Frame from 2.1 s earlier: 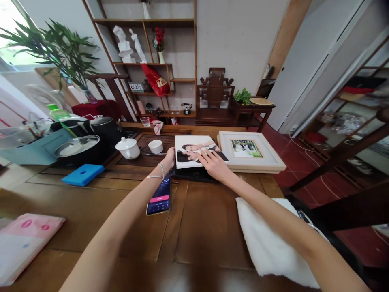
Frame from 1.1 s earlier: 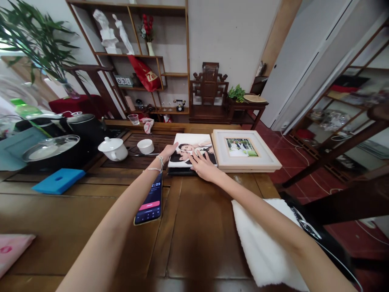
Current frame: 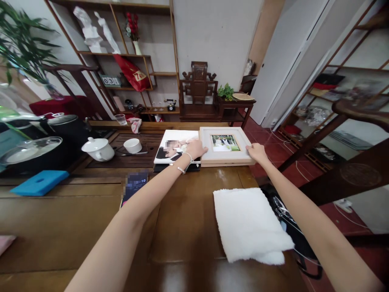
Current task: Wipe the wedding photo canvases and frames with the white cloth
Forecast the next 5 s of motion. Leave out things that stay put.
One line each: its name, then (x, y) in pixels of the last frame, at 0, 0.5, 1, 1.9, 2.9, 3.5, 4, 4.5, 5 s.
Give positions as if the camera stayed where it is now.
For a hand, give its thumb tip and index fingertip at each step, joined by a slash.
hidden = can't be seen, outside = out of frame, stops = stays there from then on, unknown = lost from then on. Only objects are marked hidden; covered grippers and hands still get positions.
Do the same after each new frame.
framed garden wedding photo: (226, 143) (224, 141) (178, 199) (199, 219) (201, 210) stops
white cloth: (248, 223) (248, 223) (248, 223) hidden (267, 175) (231, 190) (244, 242) (227, 185) (235, 214)
left hand: (207, 148)/(203, 146) (197, 153)/(194, 149) (143, 221)/(142, 209) (166, 236)/(166, 220) (172, 205)/(179, 191) (172, 206)/(178, 196) (177, 210)/(180, 188) stops
right hand: (245, 147)/(248, 144) (257, 148)/(257, 154) (252, 264)/(240, 211) unknown

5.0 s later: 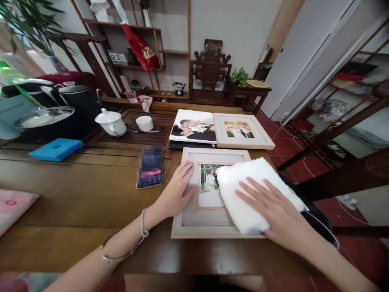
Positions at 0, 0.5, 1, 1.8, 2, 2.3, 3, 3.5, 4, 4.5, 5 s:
white cloth: (255, 193) (240, 190) (251, 166) (261, 219) (219, 219) (222, 236) (231, 161) (249, 182) (210, 158) (257, 167) (279, 220)
left hand: (196, 185)/(199, 165) (194, 183)/(201, 166) (192, 183)/(201, 167) (192, 181)/(201, 167) (193, 179)/(200, 167) (194, 180)/(200, 167) (194, 182)/(203, 168) (192, 181)/(203, 170) (195, 183)/(206, 176) (193, 183)/(202, 174) (193, 183)/(203, 173)
right hand: (270, 220)/(237, 193) (239, 217)/(219, 189) (253, 186)/(238, 166) (246, 238)/(234, 205) (193, 233)/(194, 206) (209, 263)/(194, 237) (224, 177)/(210, 160) (255, 205)/(226, 185) (214, 174)/(193, 162) (264, 173)/(245, 159) (302, 240)/(267, 218)

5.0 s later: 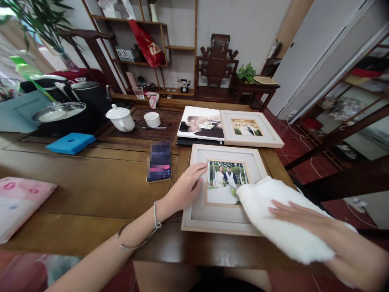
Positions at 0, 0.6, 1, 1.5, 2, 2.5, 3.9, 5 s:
white cloth: (289, 217) (268, 186) (260, 167) (273, 211) (261, 157) (283, 239) (261, 159) (248, 178)
right hand: (312, 237)/(277, 214) (276, 209)/(254, 191) (262, 183)/(254, 164) (286, 242)/(251, 209) (257, 172)/(245, 153) (308, 282)/(256, 236) (259, 177)/(244, 157) (248, 202)/(224, 180)

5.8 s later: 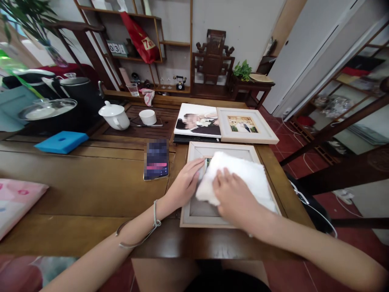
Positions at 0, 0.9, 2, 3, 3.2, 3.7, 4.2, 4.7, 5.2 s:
white cloth: (237, 182) (245, 149) (226, 183) (261, 206) (258, 179) (254, 166) (264, 185) (267, 203) (259, 162)
right hand: (222, 199)/(215, 178) (246, 160)/(229, 144) (225, 210)/(205, 185) (275, 232)/(241, 204) (266, 198)/(246, 178) (257, 187)/(233, 166) (263, 203)/(242, 179) (268, 229)/(240, 198) (257, 180)/(241, 160)

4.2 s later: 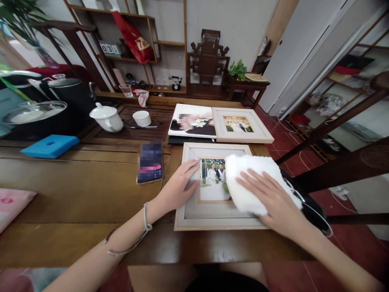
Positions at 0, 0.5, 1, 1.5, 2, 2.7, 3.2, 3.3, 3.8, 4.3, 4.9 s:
white cloth: (258, 185) (261, 203) (254, 162) (262, 207) (249, 162) (249, 153) (251, 226) (247, 200) (241, 161) (264, 173) (215, 213)
right hand: (258, 204)/(237, 179) (263, 229)/(234, 199) (252, 180)/(236, 160) (273, 234)/(237, 204) (247, 181)/(231, 163) (245, 170)/(232, 153) (262, 250)/(224, 225) (259, 225)/(226, 203) (239, 181)/(223, 163) (269, 194)/(240, 178) (194, 235)/(192, 206)

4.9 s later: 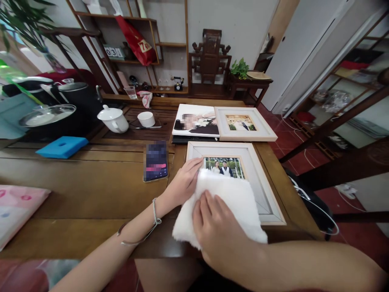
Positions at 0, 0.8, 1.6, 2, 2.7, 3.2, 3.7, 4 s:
white cloth: (220, 209) (263, 176) (251, 152) (261, 206) (210, 147) (235, 159) (272, 201) (255, 160)
right hand: (200, 230)/(197, 202) (271, 202)/(244, 180) (252, 172)/(234, 156) (273, 227)/(243, 216) (222, 161)/(198, 153) (235, 177)/(215, 161) (290, 222)/(243, 204) (245, 176)/(231, 158)

